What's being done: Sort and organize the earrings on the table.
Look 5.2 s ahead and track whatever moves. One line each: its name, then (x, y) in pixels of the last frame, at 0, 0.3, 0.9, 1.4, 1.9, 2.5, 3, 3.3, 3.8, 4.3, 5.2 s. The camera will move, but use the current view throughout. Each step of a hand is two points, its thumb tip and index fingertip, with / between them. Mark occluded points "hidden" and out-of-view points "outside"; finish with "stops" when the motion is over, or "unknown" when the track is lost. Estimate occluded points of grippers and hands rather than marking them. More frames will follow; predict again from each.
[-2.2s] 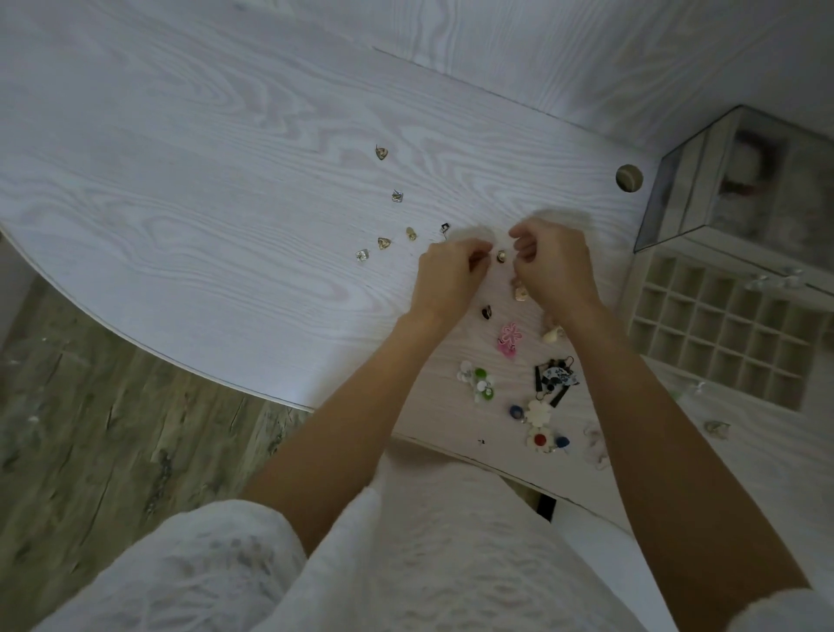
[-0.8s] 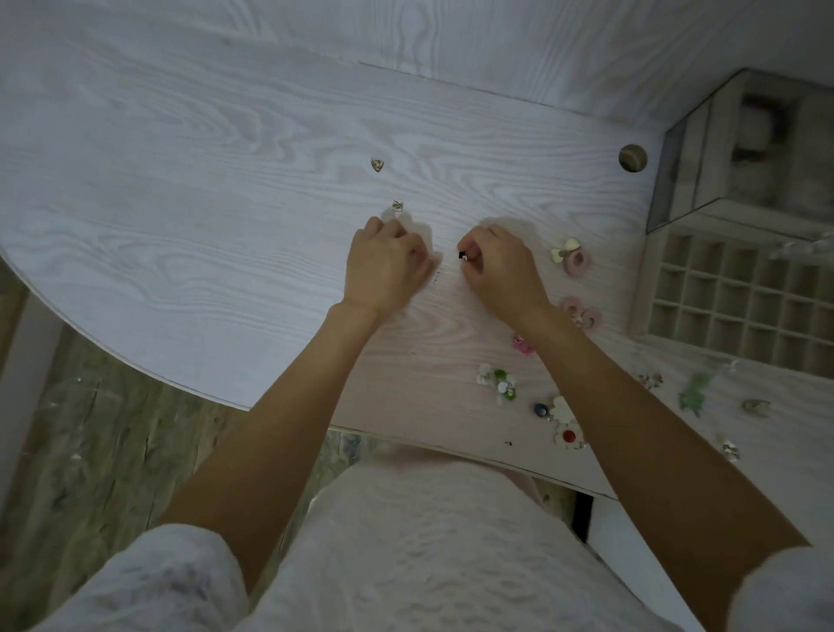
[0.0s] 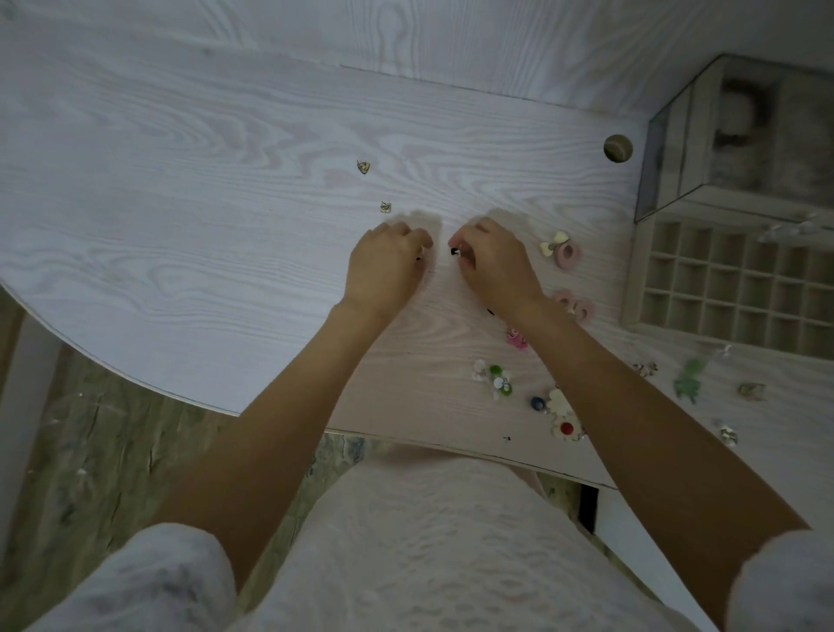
black square stud earring: (455, 250) (464, 269) (464, 287) stops
black square stud earring: (421, 255) (431, 260) (452, 270) (470, 278) stops
small crystal stud earring: (386, 207) (386, 207) (386, 207) (384, 208) (408, 233) (424, 249) (470, 324) (463, 321) (466, 328) stops
small crystal stud earring: (360, 271) (360, 271) (360, 271) (360, 271) (360, 271) (364, 274) (438, 324) (457, 323) stops
gold triangular stud earring: (364, 167) (364, 167) (364, 167) (364, 167) (364, 167) (364, 167) (364, 167) (364, 167) (364, 167) (364, 167) (453, 195)
gold triangular stud earring: (375, 254) (375, 254) (375, 254) (375, 254) (375, 254) (375, 254) (375, 254) (375, 254) (375, 254) (375, 254) (407, 234)
left hand: (421, 247)/(426, 239) (448, 278)/(450, 270) (405, 279)/(407, 266) (377, 264)/(356, 248) (353, 185)/(344, 165) (362, 280)/(360, 274) (431, 329)/(435, 314) (444, 331)/(451, 318) (452, 330)/(450, 320) (394, 303)/(399, 291) (400, 236)/(402, 231)
right hand: (468, 252)/(456, 243) (481, 270)/(464, 262) (471, 259)/(458, 241) (390, 214)/(383, 205) (417, 224)/(405, 225) (434, 243)/(427, 243) (491, 323)/(477, 306) (475, 325)/(470, 315) (474, 327)/(466, 314) (461, 304)/(455, 285) (455, 194)/(451, 189)

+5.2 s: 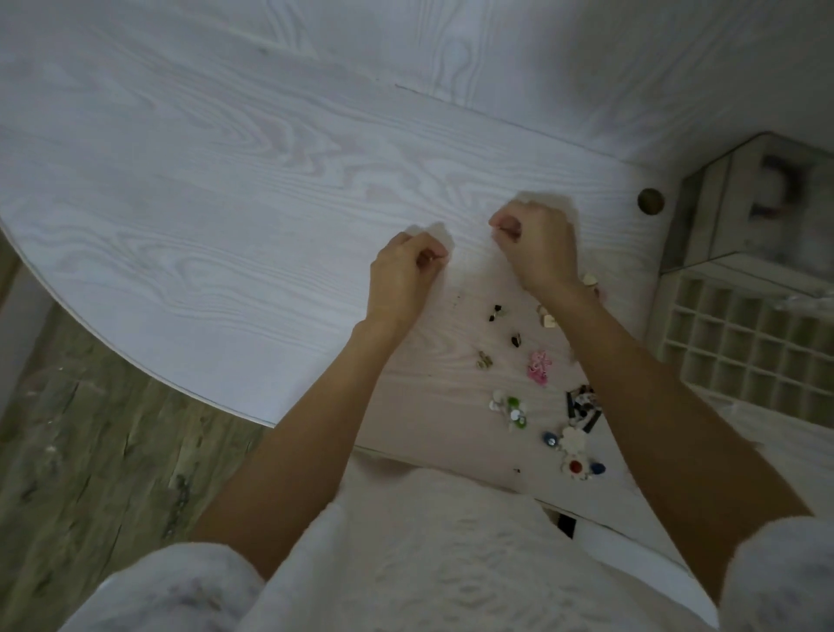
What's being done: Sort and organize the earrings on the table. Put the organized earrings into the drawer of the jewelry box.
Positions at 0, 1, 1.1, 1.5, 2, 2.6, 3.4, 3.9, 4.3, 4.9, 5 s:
gold triangular stud earring: (494, 227) (538, 260) stops
gold triangular stud earring: (444, 259) (531, 258) stops
pair of green earrings: (698, 433) (698, 433) (698, 433) (698, 433) (698, 433) (691, 404) (681, 363) (675, 362) stops
left hand: (438, 260)/(441, 256) (518, 252)/(533, 238) (513, 253)/(529, 241) (578, 324)/(576, 322) (690, 446)/(695, 418) (696, 429)/(693, 409) (674, 366)/(688, 345) (668, 369)/(665, 351) (734, 438)/(733, 423) (740, 489)/(754, 481) (747, 491)/(751, 485)
right hand: (497, 227)/(493, 221) (561, 259)/(546, 240) (571, 264)/(555, 244) (617, 357)/(605, 344) (744, 467)/(733, 435) (772, 455)/(771, 449) (688, 381)/(708, 384) (690, 383)/(678, 376) (797, 461)/(782, 442) (765, 470)/(750, 457) (774, 476)/(760, 463)

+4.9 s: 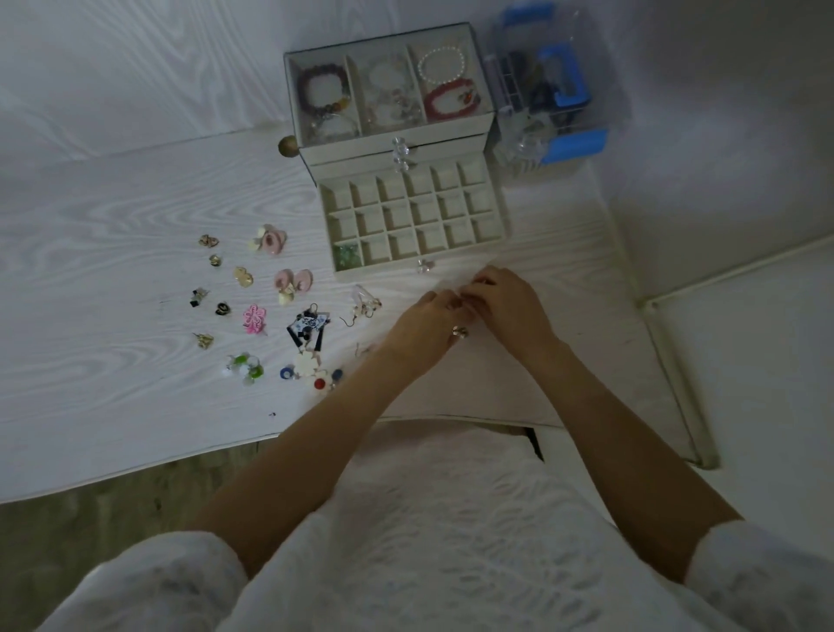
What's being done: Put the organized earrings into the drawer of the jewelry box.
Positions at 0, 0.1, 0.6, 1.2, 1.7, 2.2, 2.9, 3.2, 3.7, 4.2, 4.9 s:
pair of gold hoop earrings: hidden hidden (480, 308) (436, 266) (393, 242) (403, 250) stops
pair of gold pearl earrings: (459, 332) (462, 331) (457, 316) (413, 284) (378, 259) stops
pair of small silver earrings: (415, 350) (415, 350) (415, 350) (415, 350) (415, 350) (415, 350) (427, 344) (447, 310) (425, 244) stops
pair of beaded hook earrings: (362, 305) (362, 305) (362, 305) (362, 305) (362, 305) (362, 305) (362, 305) (362, 305) (362, 305) (365, 308) (342, 284)
left hand: (457, 325)/(473, 312) (461, 323)/(473, 317) (451, 313)/(458, 306) (378, 251)/(378, 249) (359, 286)/(376, 263) (361, 326)/(365, 311) (357, 332)/(348, 310) (339, 281)/(338, 267) (337, 274)/(339, 271) (361, 316)/(349, 287) (349, 294)/(344, 276)
right hand: (471, 298)/(466, 295) (478, 299)/(474, 295) (486, 305)/(484, 304) (439, 268)/(441, 265) (399, 234)/(399, 232) (427, 327)/(419, 315) (427, 346)/(420, 339) (435, 305)/(431, 304) (427, 236)/(422, 235) (373, 308)/(365, 290) (379, 240)/(380, 238)

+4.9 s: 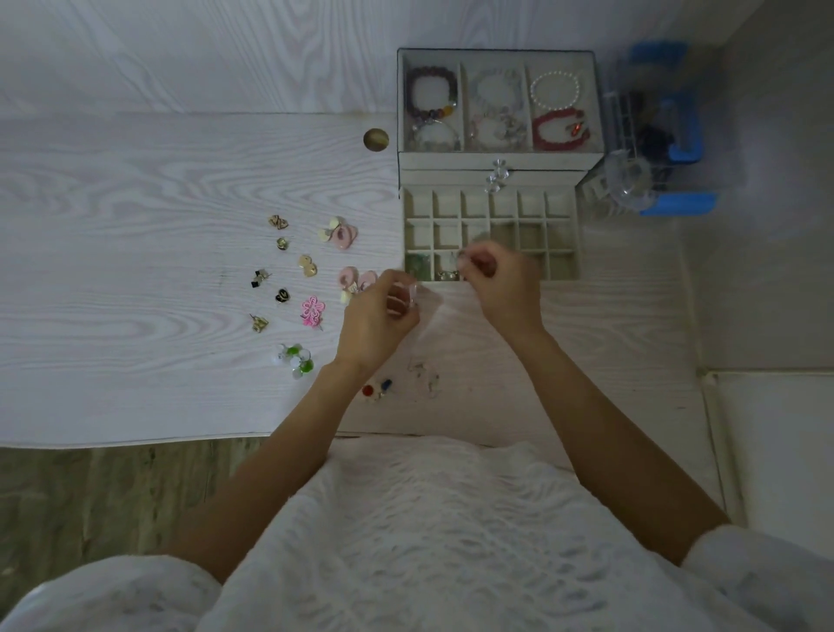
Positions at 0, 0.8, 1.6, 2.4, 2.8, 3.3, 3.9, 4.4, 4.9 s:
pair of beaded hook earrings: (412, 295) (420, 232) stops
pair of translucent pale pink earrings: (425, 377) (425, 377) (425, 377) (450, 355) (470, 320) (458, 224) (450, 234) (444, 243) (444, 243)
white flower earring with blue bead: (348, 371) (348, 371) (348, 371) (348, 371) (348, 371) (348, 371) (348, 371) (350, 373) (362, 382)
white flower earring with red center: (370, 390) (370, 390) (370, 390) (370, 390) (370, 390) (370, 390) (370, 390) (372, 381) (434, 369)
left hand: (416, 305)/(414, 286) (408, 241)/(410, 222) (416, 344)/(429, 322) (445, 357)/(449, 345) (436, 335)/(436, 329) (442, 222)/(439, 219) (366, 281)/(372, 284) (357, 372)/(349, 353) (365, 380)/(362, 370)
right hand: (459, 258)/(458, 255) (428, 231)/(429, 219) (424, 384)/(439, 356) (447, 360)/(453, 351) (481, 321)/(479, 318) (467, 215)/(468, 220) (435, 262)/(433, 254) (365, 382)/(378, 356) (431, 369)/(434, 362)

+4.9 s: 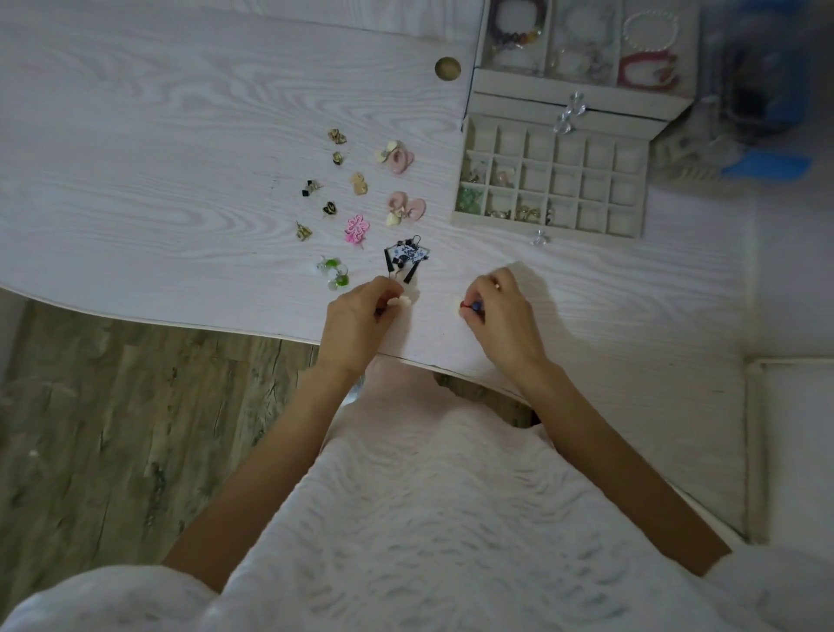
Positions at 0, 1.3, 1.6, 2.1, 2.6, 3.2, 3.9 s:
white flower earring with blue bead: (396, 302) (517, 175) (525, 174) (538, 173) stops
white flower earring with red center: (468, 306) (552, 151) (555, 150) (543, 164) (536, 174) (538, 171) (537, 167)
left hand: (398, 303)/(396, 293) (508, 189)/(512, 167) (515, 175)/(517, 174) (511, 184)/(513, 168) (516, 180)/(515, 176) (510, 179)/(516, 168) (515, 193)/(520, 176)
right hand: (465, 305)/(470, 299) (540, 157)/(550, 156) (543, 157)/(553, 157) (537, 153)/(547, 151) (531, 168)/(529, 164) (542, 176)/(535, 180) (555, 181)/(544, 172)

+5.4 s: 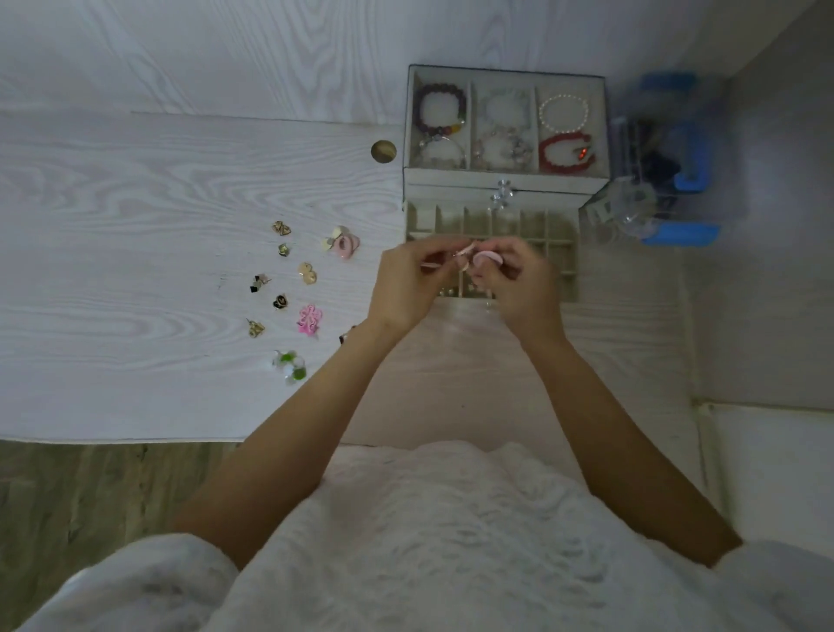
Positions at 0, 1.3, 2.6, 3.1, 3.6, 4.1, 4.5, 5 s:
pair of pink ring earrings: (477, 258) (506, 251) (505, 255) (505, 255) (505, 255) (505, 255) hidden hidden
pink ring earring with cream top: (345, 245) (345, 245) (345, 245) (326, 251) (324, 251) (323, 251) (503, 260) (526, 255)
pink ring earring with cream top: (332, 241) (332, 241) hidden hidden (354, 247) (350, 242) (542, 282) (558, 247)
left hand: (461, 259)/(467, 241) (486, 264)/(485, 258) (335, 253)/(327, 236) (340, 253)/(335, 236) (327, 256)/(324, 235) (331, 251)/(331, 241) (505, 274)/(507, 252) (517, 266)/(528, 247)
right hand: (481, 261)/(477, 253) (509, 256)/(502, 249) (404, 253)/(386, 234) (352, 253)/(337, 209) (366, 245)/(354, 236) (357, 243)/(356, 240) (543, 282)/(542, 281) (558, 246)/(561, 245)

